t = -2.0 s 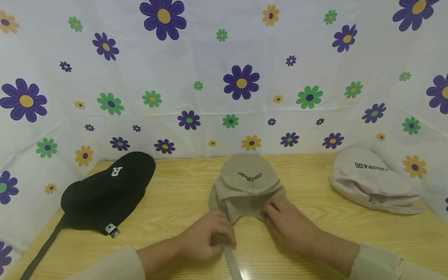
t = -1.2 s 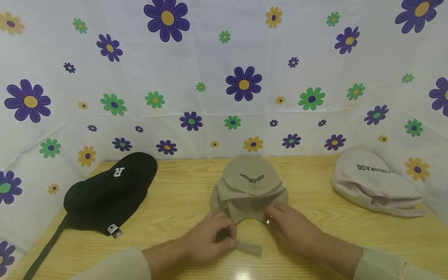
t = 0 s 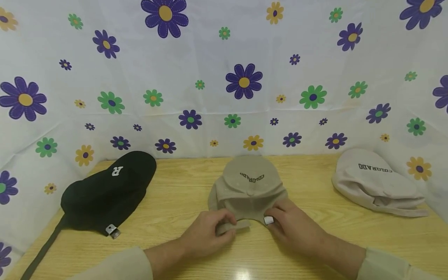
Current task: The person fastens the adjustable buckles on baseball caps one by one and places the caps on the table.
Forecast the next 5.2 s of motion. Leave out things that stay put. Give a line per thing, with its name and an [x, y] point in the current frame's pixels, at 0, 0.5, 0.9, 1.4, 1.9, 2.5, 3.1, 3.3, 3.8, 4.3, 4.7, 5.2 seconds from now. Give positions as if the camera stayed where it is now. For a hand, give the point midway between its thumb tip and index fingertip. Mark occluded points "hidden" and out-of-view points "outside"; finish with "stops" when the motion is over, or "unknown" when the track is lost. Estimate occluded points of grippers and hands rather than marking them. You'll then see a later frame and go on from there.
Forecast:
right hand: [256, 215] [255, 216] [253, 217] [251, 217] [250, 216] [250, 217] [248, 218] stops

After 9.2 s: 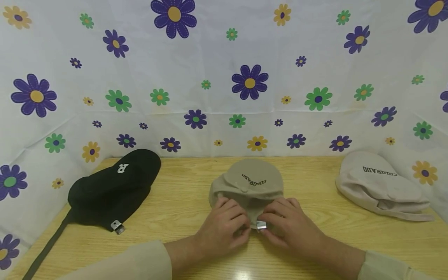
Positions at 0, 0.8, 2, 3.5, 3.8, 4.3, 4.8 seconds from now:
left hand: [240, 221] [241, 222] [242, 223] [251, 221] stops
right hand: [250, 220] [249, 221] [253, 218] [256, 220] stops

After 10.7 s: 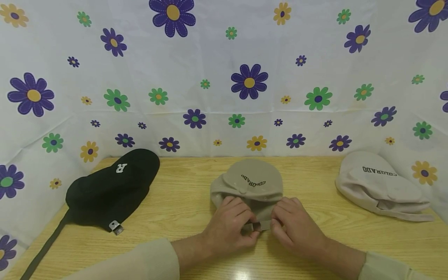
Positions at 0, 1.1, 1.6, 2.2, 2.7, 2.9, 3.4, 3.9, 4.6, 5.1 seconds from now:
right hand: [265, 217] [268, 215] [255, 220] [255, 221] [258, 220] [259, 221] [259, 220] [261, 218] stops

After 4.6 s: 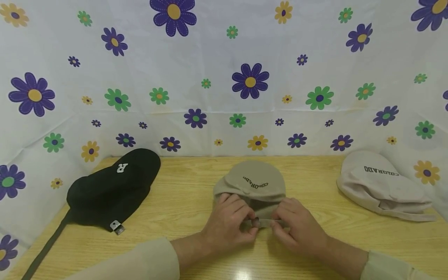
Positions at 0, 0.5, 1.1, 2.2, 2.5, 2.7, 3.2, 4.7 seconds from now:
right hand: [264, 217] [265, 216] [267, 215] [272, 214] [274, 208] [275, 206] [254, 210] [255, 214]

